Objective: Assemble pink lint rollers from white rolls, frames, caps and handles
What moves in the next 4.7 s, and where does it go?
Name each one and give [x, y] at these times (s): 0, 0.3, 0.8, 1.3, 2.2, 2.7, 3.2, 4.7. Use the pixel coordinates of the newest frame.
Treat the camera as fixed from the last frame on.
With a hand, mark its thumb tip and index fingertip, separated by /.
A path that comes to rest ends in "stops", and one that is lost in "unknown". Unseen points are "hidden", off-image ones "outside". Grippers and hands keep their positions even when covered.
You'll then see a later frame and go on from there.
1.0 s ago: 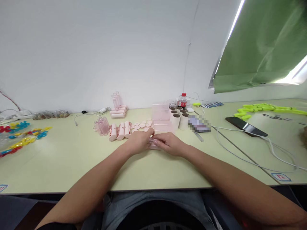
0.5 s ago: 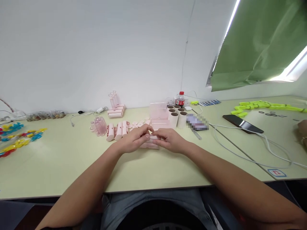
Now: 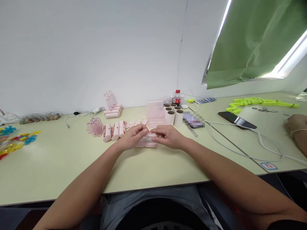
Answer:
pink handle with white roll: [148, 143] [148, 143] [148, 143] [148, 143] [148, 143] [148, 143] [148, 143] [141, 128]
translucent pink roller frame: [152, 135] [151, 135] [151, 136] [151, 136] [154, 138] [153, 124] [162, 129] [152, 132]
left hand: [148, 130]/[146, 136] [148, 130]/[143, 136] [149, 129]/[144, 138] [147, 125]/[143, 136] [150, 135]/[148, 140] [147, 129]/[145, 130] [151, 134]/[147, 142] [145, 125]/[143, 124]
right hand: [152, 140]/[149, 135] [151, 139]/[148, 135] [151, 140]/[148, 137] [150, 139]/[148, 135] [152, 135]/[157, 144] [163, 122]/[155, 120] [159, 130]/[154, 129] [152, 139]/[154, 135]

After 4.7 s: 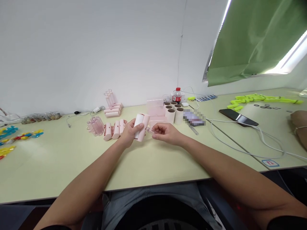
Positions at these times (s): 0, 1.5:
right hand: [152, 137]/[154, 134] [153, 138]/[160, 140]

